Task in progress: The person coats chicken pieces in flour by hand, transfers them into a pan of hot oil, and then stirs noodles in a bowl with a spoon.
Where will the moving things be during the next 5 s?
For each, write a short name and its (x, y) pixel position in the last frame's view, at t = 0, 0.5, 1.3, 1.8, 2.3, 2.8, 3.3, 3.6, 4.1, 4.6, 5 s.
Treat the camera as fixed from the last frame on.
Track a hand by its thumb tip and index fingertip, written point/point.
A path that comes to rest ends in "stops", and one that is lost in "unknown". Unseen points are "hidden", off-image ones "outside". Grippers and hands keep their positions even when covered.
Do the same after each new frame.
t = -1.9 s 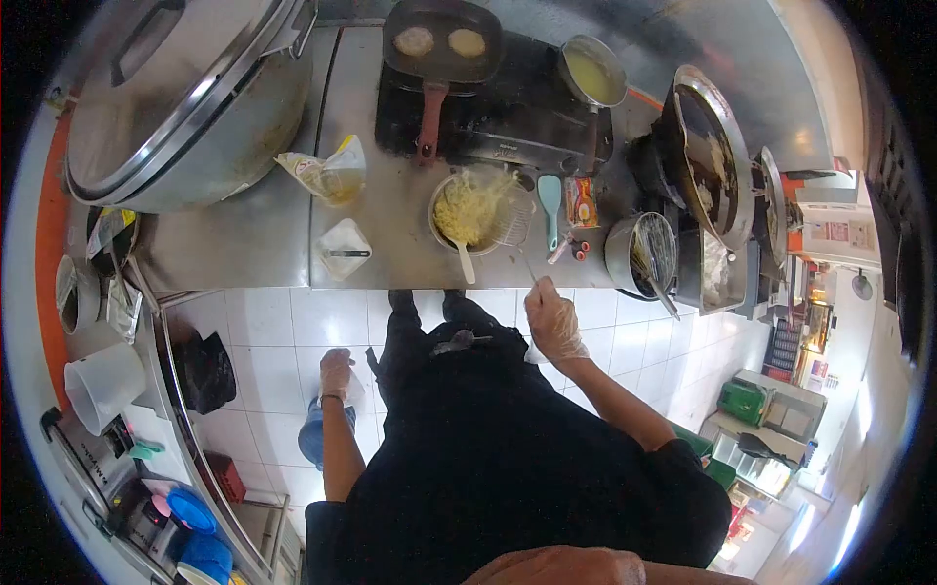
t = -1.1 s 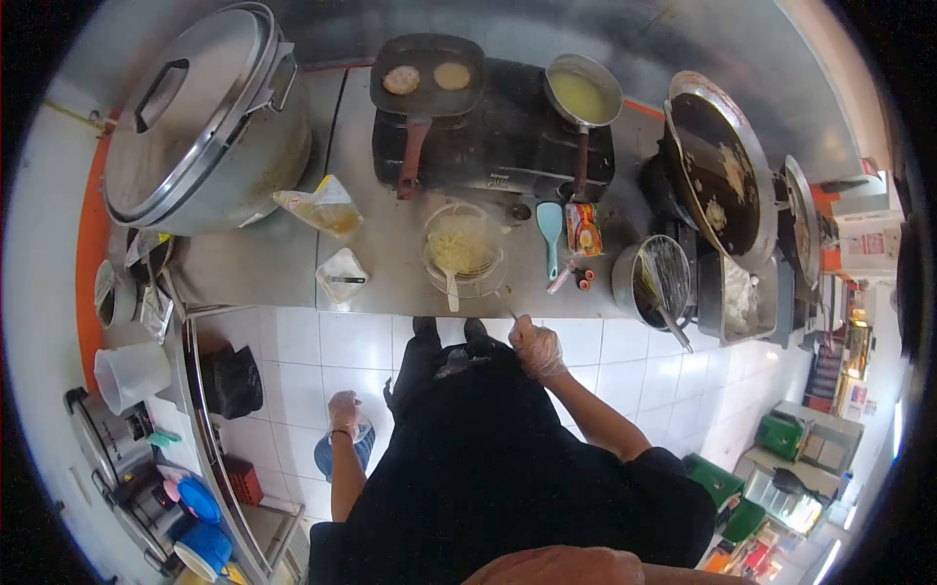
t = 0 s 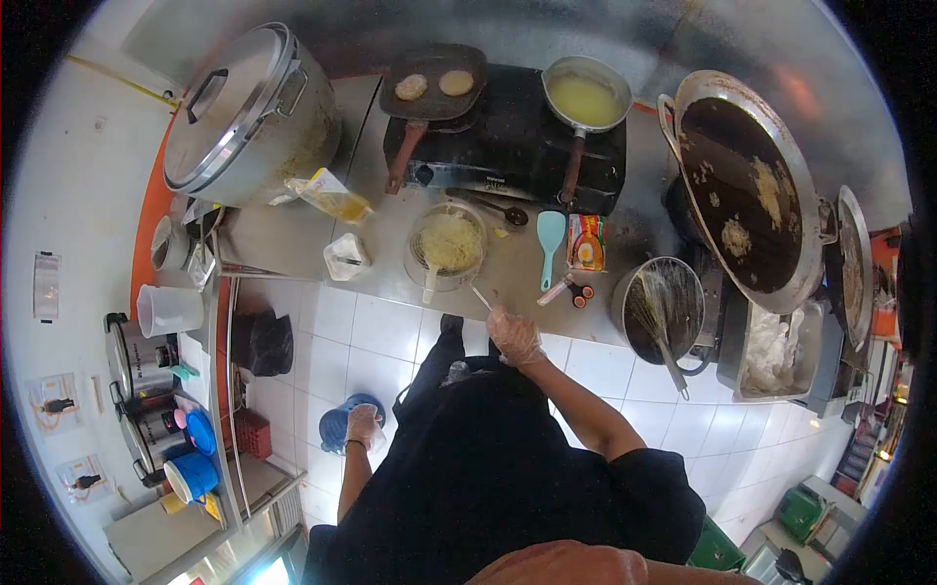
wire mesh strainer: (445, 247) (442, 243) (585, 94) stops
white plastic spatula spoon: (430, 282) (430, 282) (430, 282) (430, 282) (452, 257) (461, 236) (432, 250) (444, 223) (422, 247) (464, 228) (417, 228)
steel mixing bowl: (449, 240) (449, 240) (449, 240) (449, 240) (449, 240) (450, 238) (442, 233) (440, 237) (432, 233) stops
cooked yellow noodles: (449, 241) (449, 241) (449, 241) (449, 241) (452, 231) (453, 240) (439, 236) (437, 241) (428, 238) (449, 243) (424, 238)
left hand: (377, 417)/(376, 417) (368, 403)/(369, 405) (368, 386)/(368, 383) (373, 347)/(378, 348) (423, 282)/(429, 277) (427, 268)/(428, 269) (412, 258)/(414, 259) (408, 260)/(409, 258) (400, 254)/(401, 254) stops
right hand: (496, 329)/(497, 319) (491, 323)/(496, 323) (575, 145)/(562, 150) (445, 292)/(443, 302) (447, 273)/(446, 278) (460, 242)/(471, 246) (437, 253)/(449, 255) (444, 228)/(458, 234) (427, 252)/(434, 247) (466, 229)/(475, 234) (419, 238)/(431, 243)

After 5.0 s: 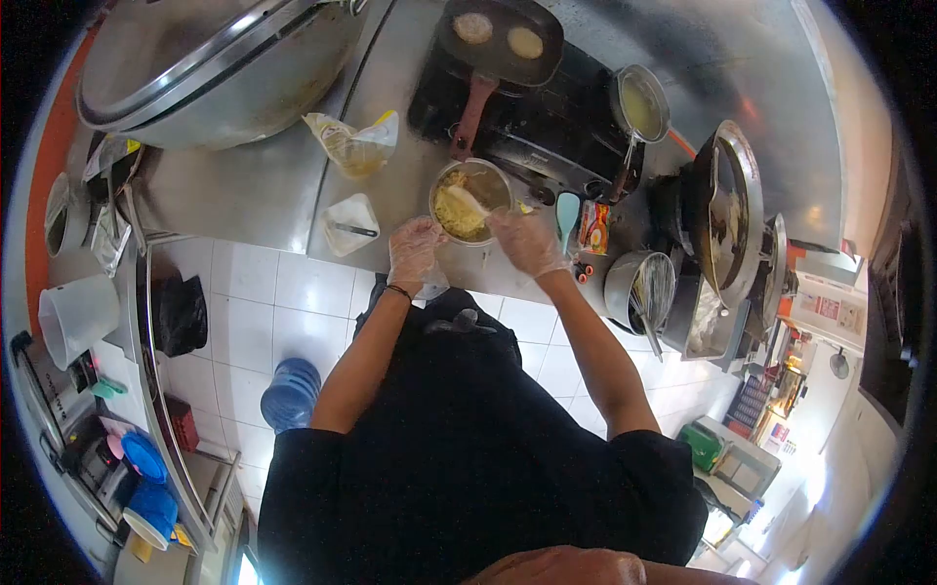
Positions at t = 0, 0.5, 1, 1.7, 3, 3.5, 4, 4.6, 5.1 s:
white plastic spatula spoon: (470, 202) (490, 193) (466, 208) (470, 215) (461, 211) (464, 178) (475, 221) (467, 180) (458, 217)
left hand: (437, 225)/(438, 226) (432, 225)/(434, 229) (432, 224)/(433, 225) (429, 217)/(431, 221) (422, 208)/(422, 207) (419, 201)/(419, 202) stops
right hand: (496, 223)/(499, 227) (505, 203)/(515, 207) (497, 217)/(494, 213) (497, 213)/(491, 210) (482, 231)/(480, 223) (489, 173)/(493, 176) (501, 229)/(499, 224) (491, 181)/(488, 182) (479, 239)/(480, 233)

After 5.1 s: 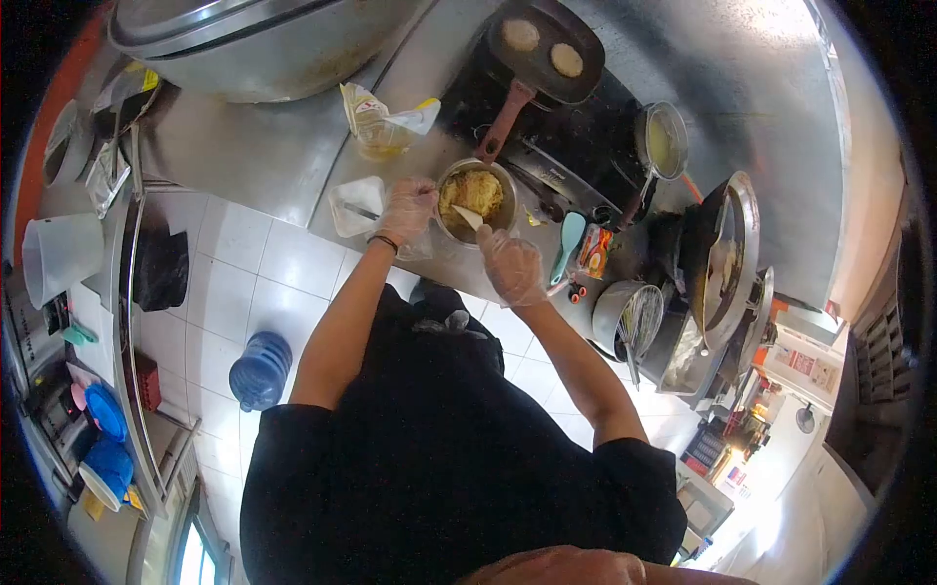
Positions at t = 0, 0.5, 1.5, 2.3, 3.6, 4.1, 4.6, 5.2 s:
white plastic spatula spoon: (471, 218) (499, 197) (477, 201) (479, 218) (476, 208) (494, 232) (475, 198) (490, 218)
right hand: (491, 244)/(493, 239) (518, 210)/(516, 207) (512, 208)/(512, 204) (520, 232)/(522, 230) (487, 234)/(492, 233) (522, 236)/(517, 237) (502, 215)/(510, 220) (509, 230)/(508, 230)

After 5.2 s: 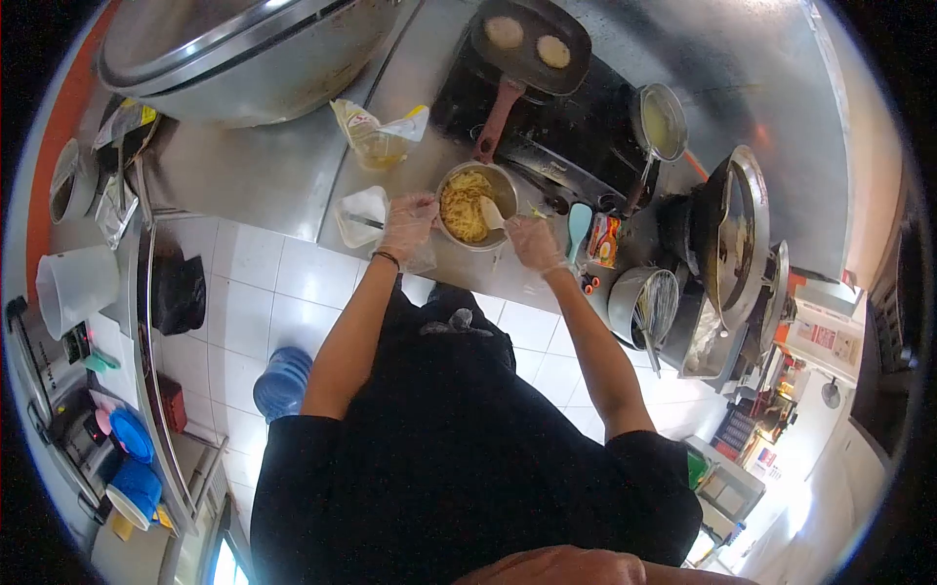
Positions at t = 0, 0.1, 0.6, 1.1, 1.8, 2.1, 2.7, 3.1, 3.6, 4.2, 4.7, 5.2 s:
white plastic spatula spoon: (493, 216) (496, 216) (480, 215) (475, 210) (503, 177) (488, 188) (501, 184) (496, 192) (496, 180) (491, 218) (488, 199) (493, 204)
right hand: (514, 226)/(513, 227) (513, 223)/(514, 224) (495, 218)/(506, 226) (501, 220)/(508, 222) (532, 193)/(537, 192) (515, 206)/(511, 205) (528, 211)/(532, 206) (517, 215)/(515, 212) (524, 197)/(529, 199) (530, 216)/(522, 216) (515, 227)/(520, 223) (516, 218)/(515, 220)

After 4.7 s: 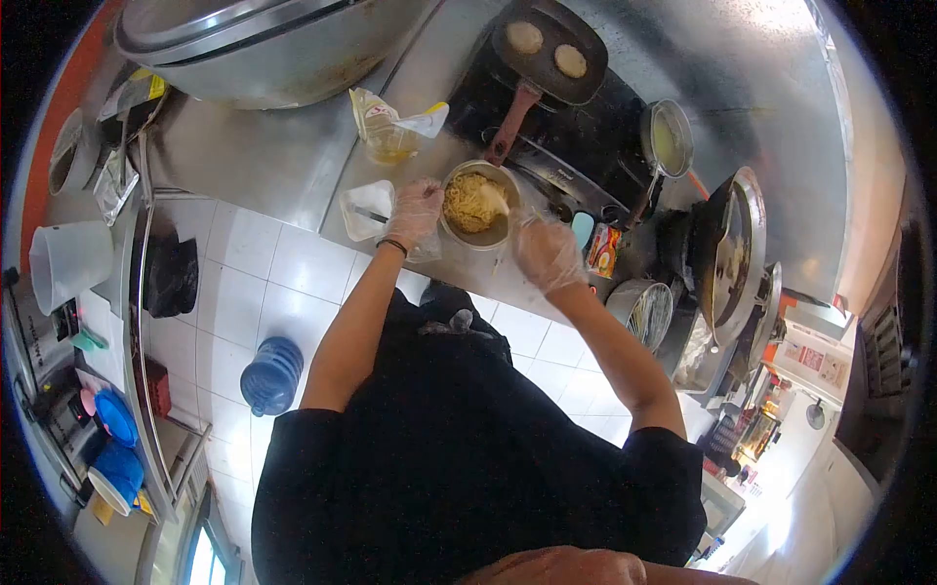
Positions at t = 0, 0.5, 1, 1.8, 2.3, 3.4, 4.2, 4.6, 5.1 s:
white plastic spatula spoon: (498, 202) (500, 206) (481, 203) (520, 207) (511, 215) (495, 214) (508, 190) (506, 185) (508, 228)
left hand: (439, 193)/(439, 194) (444, 201)/(445, 203) (447, 196)/(447, 200) (449, 198)/(447, 201) (450, 199)/(451, 201) (449, 202)/(449, 201) (446, 207)/(444, 200) stops
right hand: (523, 231)/(527, 228) (522, 223)/(520, 224) (509, 223)/(512, 226) (538, 211)/(542, 210) (524, 229)/(522, 234) (506, 231)/(504, 234) (528, 215)/(534, 213) (535, 202)/(539, 198) (527, 233)/(526, 229)

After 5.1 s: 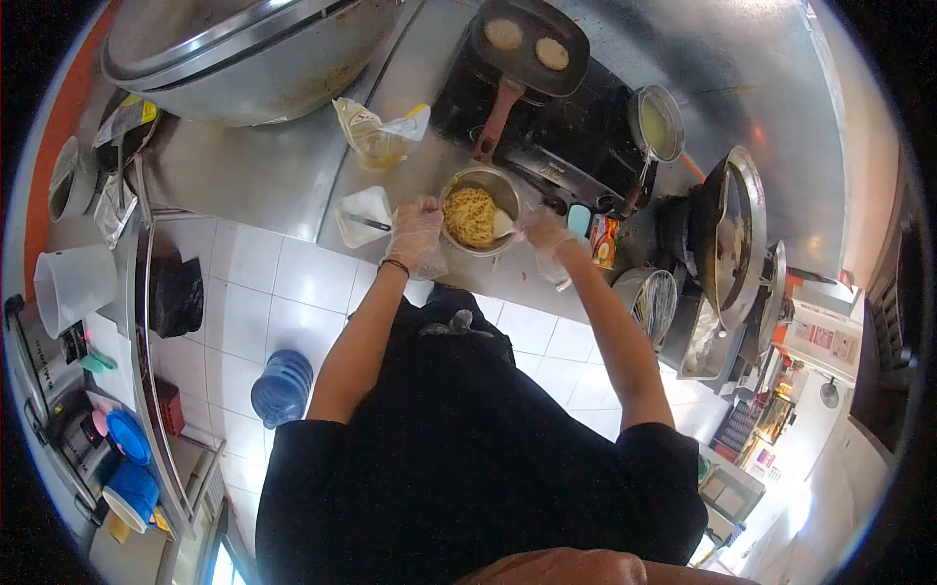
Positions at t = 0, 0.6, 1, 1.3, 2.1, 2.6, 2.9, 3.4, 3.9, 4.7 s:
white plastic spatula spoon: (504, 225) (494, 213) (482, 206) (486, 213) (500, 230) (501, 248) (493, 242) (498, 244) (495, 240) (486, 246)
steel mixing bowl: (480, 211) (480, 205) (478, 204) (479, 209) (483, 236) (485, 244) (484, 240) (485, 239) stops
cooked yellow noodles: (470, 215) (468, 200) (473, 204) (472, 209) (479, 239) (474, 244) (469, 235) (469, 232) (470, 233) (465, 227)
left hand: (435, 215)/(436, 212) (437, 215)/(440, 216) (438, 214)/(437, 214) (436, 214)/(436, 211) (446, 220)/(444, 215) (445, 225)/(443, 221) (444, 226)/(441, 222) (443, 228)/(444, 225) (441, 244)/(448, 233) (439, 242)/(434, 229)
right hand: (523, 229)/(521, 225) (506, 228)/(502, 234) (506, 224)/(509, 226) (519, 227)/(520, 225) (539, 247)/(532, 245) (516, 254)/(518, 258) (507, 251)/(499, 251) (513, 251)/(506, 261) (503, 252)/(511, 252) (494, 256)/(497, 262)

